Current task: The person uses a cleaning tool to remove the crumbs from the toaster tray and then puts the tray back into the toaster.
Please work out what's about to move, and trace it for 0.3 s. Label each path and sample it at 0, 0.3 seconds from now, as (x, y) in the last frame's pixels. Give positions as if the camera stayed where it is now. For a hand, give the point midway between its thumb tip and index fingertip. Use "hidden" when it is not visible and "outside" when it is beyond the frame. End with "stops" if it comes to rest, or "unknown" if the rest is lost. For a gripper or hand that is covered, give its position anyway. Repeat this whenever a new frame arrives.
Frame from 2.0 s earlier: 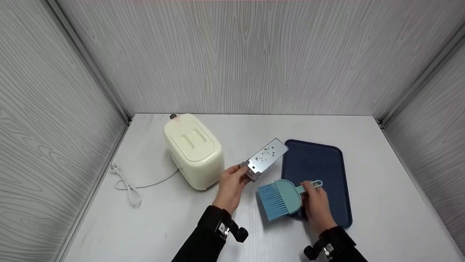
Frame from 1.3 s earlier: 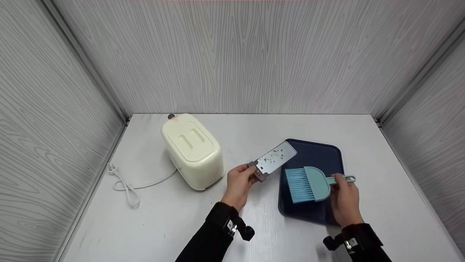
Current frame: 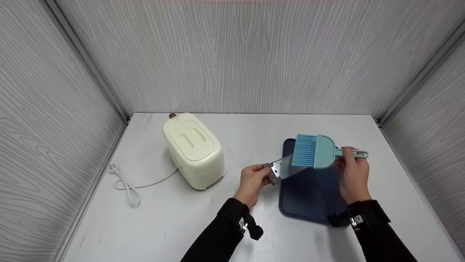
teal hand brush: (323, 152) (311, 151)
right hand: (339, 145) (326, 143)

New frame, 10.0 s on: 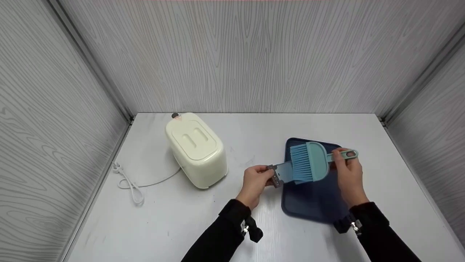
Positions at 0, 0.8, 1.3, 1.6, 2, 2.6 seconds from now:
teal hand brush: (317, 161) (326, 161) (329, 161) (332, 159) (335, 150) (326, 149)
right hand: (331, 149) (339, 149) (342, 150) (347, 149) (349, 144) (335, 144)

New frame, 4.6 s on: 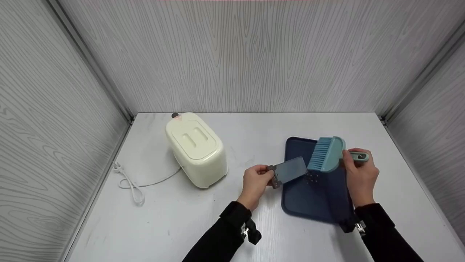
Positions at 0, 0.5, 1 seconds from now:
teal hand brush: (333, 154) (312, 151) (301, 152)
right hand: (343, 148) (329, 142) (318, 141)

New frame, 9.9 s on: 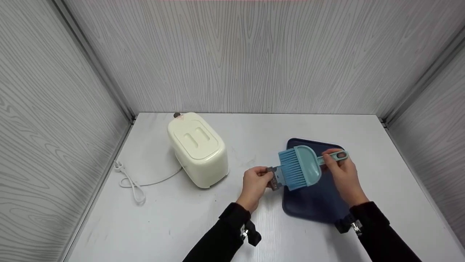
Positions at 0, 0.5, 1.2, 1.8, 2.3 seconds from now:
metal toaster crumb tray: (278, 177) (286, 175) (289, 173) stops
teal hand brush: (307, 165) (318, 164) (329, 163) (332, 158) (329, 145)
right hand: (321, 151) (332, 151) (342, 152) (345, 148) (342, 140)

